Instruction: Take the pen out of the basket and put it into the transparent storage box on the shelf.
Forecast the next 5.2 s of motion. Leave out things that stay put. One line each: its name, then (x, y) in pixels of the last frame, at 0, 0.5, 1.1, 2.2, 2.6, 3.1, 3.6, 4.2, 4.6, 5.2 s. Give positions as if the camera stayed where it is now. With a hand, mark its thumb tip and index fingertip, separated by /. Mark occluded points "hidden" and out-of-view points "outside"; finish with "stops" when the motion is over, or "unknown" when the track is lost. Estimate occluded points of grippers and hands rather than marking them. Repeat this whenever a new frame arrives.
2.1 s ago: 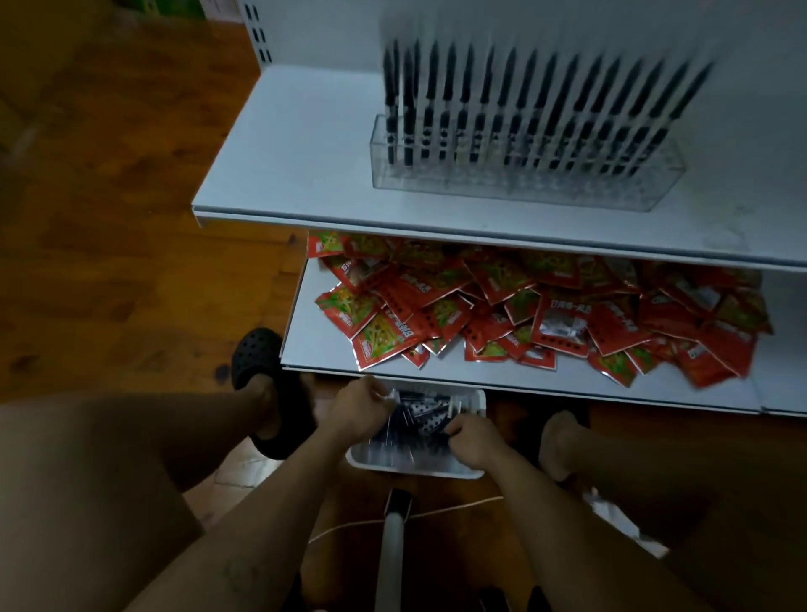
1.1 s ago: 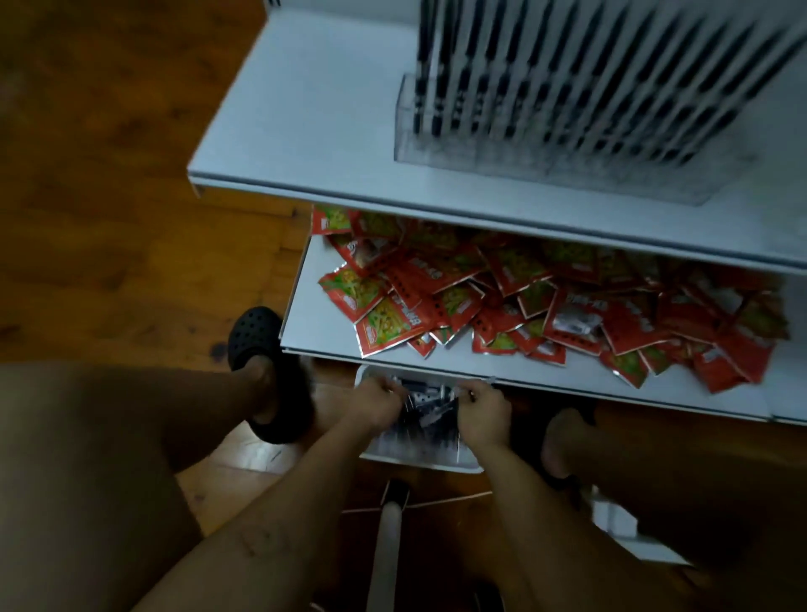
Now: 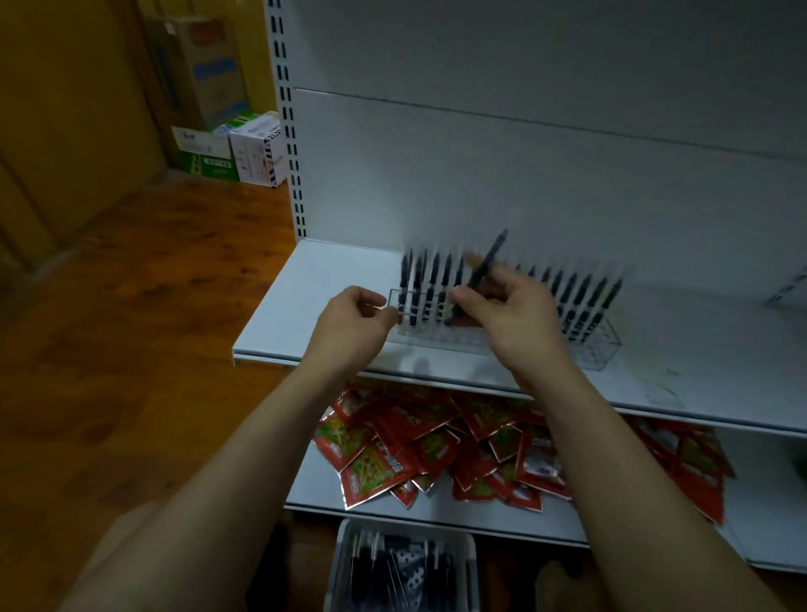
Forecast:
black pen with clear cap: (479, 273) (445, 259) (434, 291) stops
black pen with clear cap: hidden hidden hidden hidden hidden hidden (422, 562) (457, 401) (466, 273) (456, 272)
left hand: (394, 301)/(387, 297) (405, 299)/(391, 291) (404, 301)/(381, 299) (390, 574)/(380, 565) (394, 585)/(389, 585) (393, 571)/(394, 570) (402, 506)/(399, 518) (405, 368)/(389, 356) (387, 291)/(368, 287) (391, 294)/(385, 298)
right hand: (453, 288)/(466, 254) (436, 251)/(462, 192) (430, 306)/(438, 236) (469, 605)/(466, 599) (426, 608)/(421, 597) outside (423, 551)/(415, 561) (457, 370)/(471, 320) (481, 239)/(504, 216) (458, 235)/(467, 214)

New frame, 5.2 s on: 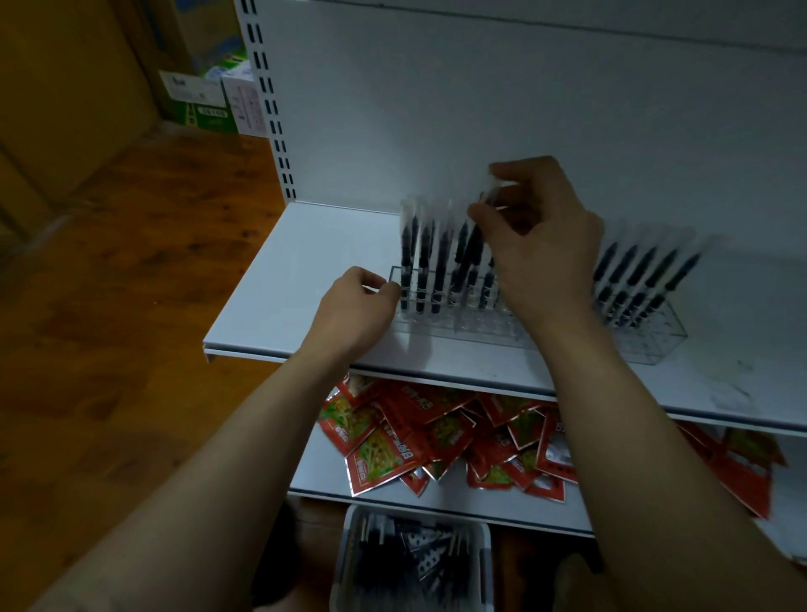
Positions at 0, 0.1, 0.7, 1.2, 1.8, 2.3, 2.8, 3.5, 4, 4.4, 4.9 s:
black pen with clear cap: (472, 247) (460, 264) (458, 272) stops
black pen with clear cap: hidden hidden hidden hidden hidden hidden (441, 559) (490, 396) (503, 243) (498, 240) (493, 258)
left hand: (391, 274)/(386, 278) (392, 275)/(383, 281) (399, 334)/(388, 333) (423, 498)/(414, 496) (394, 559)/(392, 575) (382, 579)/(386, 581) (387, 511)/(391, 516) (433, 362)/(420, 359) (397, 270)/(385, 270) (395, 269)/(389, 274) (393, 273)/(387, 280)
right hand: (476, 200)/(489, 171) (466, 209)/(467, 192) (480, 326)/(471, 297) (464, 507)/(460, 492) (447, 602)/outside outside (442, 571)/(430, 547) (470, 369)/(476, 336) (518, 193)/(543, 167) (523, 191)/(542, 173) (508, 219)/(517, 209)

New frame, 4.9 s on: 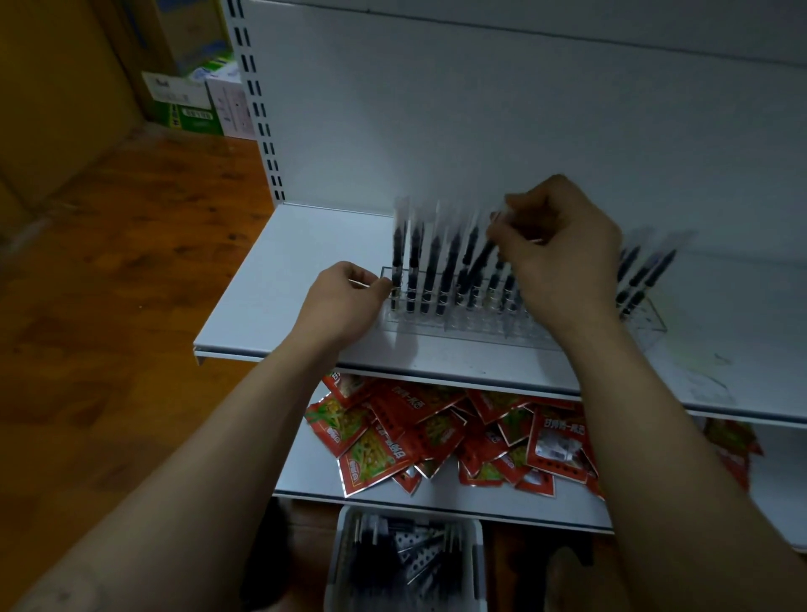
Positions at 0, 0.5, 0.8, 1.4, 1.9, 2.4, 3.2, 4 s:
black pen with clear cap: (483, 257) (462, 278) stops
black pen with clear cap: hidden hidden hidden hidden hidden hidden (507, 434) (523, 231)
left hand: (385, 272)/(379, 279) (388, 291)/(369, 301) (434, 391)/(417, 400) (399, 588)/(393, 596) (397, 581)/(399, 588) (396, 562)/(397, 565) (405, 444)/(394, 440) (384, 265)/(353, 256)
right hand: (498, 218)/(507, 208) (496, 265)/(490, 209) (474, 375)/(465, 362) (474, 576)/(488, 603) (434, 602)/(432, 595) (421, 592)/(421, 600) (482, 467)/(494, 475) (532, 198)/(561, 156)

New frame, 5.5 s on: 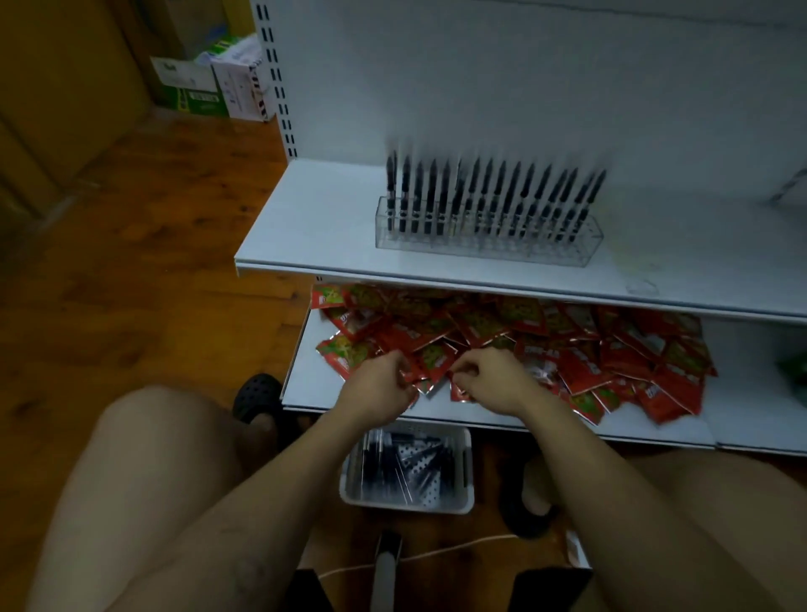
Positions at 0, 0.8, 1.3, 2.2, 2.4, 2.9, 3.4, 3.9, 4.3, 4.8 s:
black pen with clear cap: hidden hidden hidden hidden (439, 461) (446, 356) (501, 205) (489, 164) (487, 182) (471, 197)
left hand: (418, 386)/(409, 371) (393, 475)/(394, 473) (398, 453)/(394, 455) (396, 452)/(397, 452) (406, 425)/(404, 428) (407, 323)/(404, 324) (380, 205)/(380, 207) (379, 195)/(370, 191) (381, 194)/(376, 198) (382, 196)/(372, 198)
right hand: (455, 375)/(449, 374) (417, 485)/(428, 475) (426, 496)/(436, 495) (431, 476)/(429, 482) (443, 457)/(430, 445) (446, 354)/(448, 363) (500, 149)/(507, 165) (484, 127)/(522, 95) (487, 143)/(504, 127) (486, 169)/(476, 132)

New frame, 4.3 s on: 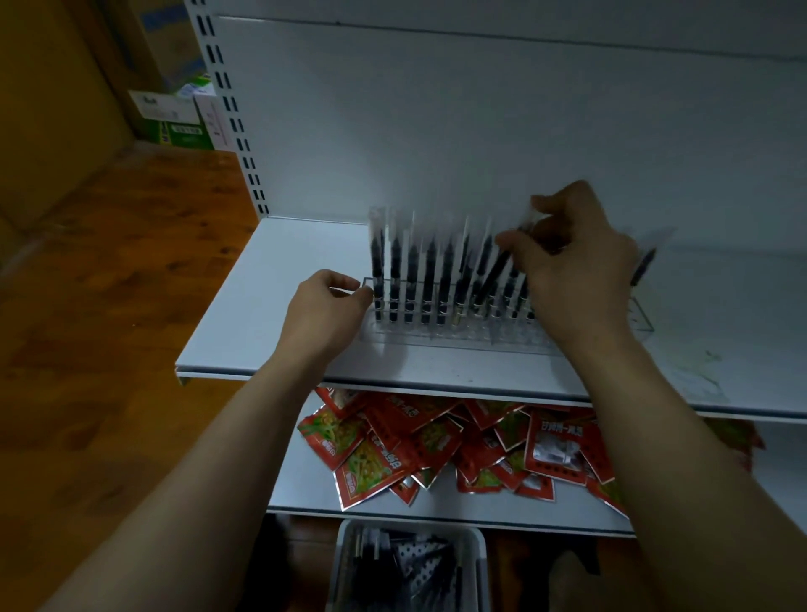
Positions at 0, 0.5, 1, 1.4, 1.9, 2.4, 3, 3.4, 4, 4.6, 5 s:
black pen with clear cap: (501, 262) (480, 282) stops
black pen with clear cap: hidden hidden hidden hidden hidden hidden (438, 531) (471, 431) (559, 240) (500, 272) (494, 280)
left hand: (366, 279)/(360, 280) (367, 283)/(355, 281) (389, 360)/(375, 351) (403, 510)/(394, 506) (388, 611)/(388, 611) (391, 573)/(389, 573) (372, 503)/(373, 511) (394, 418)/(389, 413) (365, 288)/(345, 273) (383, 286)/(360, 272) (389, 305)/(354, 288)
right hand: (503, 227)/(525, 206) (504, 261)/(489, 214) (462, 353)/(458, 339) (445, 520)/(440, 516) (443, 609)/outside (430, 598)/outside (454, 570)/(426, 541) (455, 488)/(468, 499) (571, 228)/(628, 155) (519, 281)/(529, 190) (503, 310)/(518, 211)

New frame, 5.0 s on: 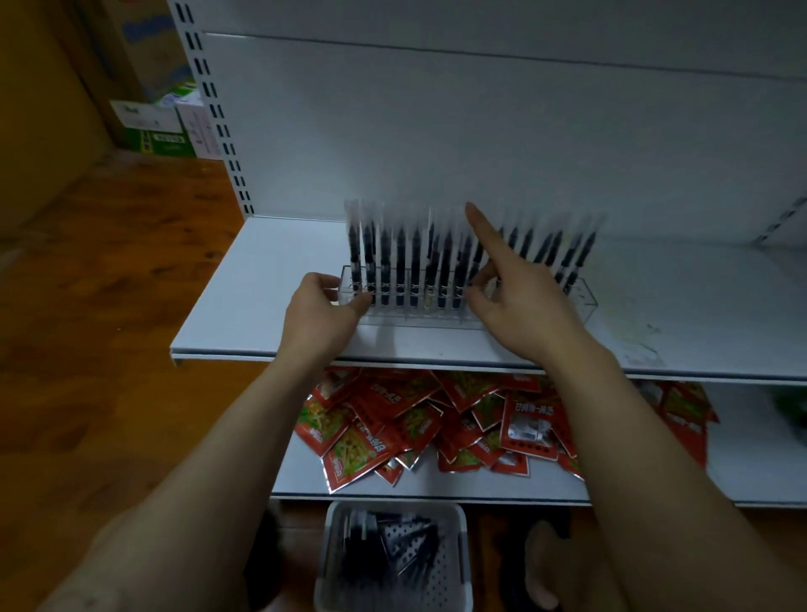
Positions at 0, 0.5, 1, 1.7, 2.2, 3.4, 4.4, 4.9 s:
black pen with clear cap: hidden hidden hidden hidden (419, 546) (509, 219) (475, 263) (475, 273)
left hand: (367, 286)/(336, 274) (383, 390)/(373, 378) (358, 548)/(351, 549) (362, 550)/(364, 556) (374, 507)/(372, 519) (342, 255)/(334, 260) (345, 265)/(339, 265) (348, 294)/(335, 288)
right hand: (465, 285)/(472, 198) (425, 406)/(417, 384) (424, 565)/(424, 591) (392, 598)/(389, 608) (410, 554)/(406, 551) (531, 165)/(566, 149) (491, 224)/(479, 216) (494, 276)/(478, 261)

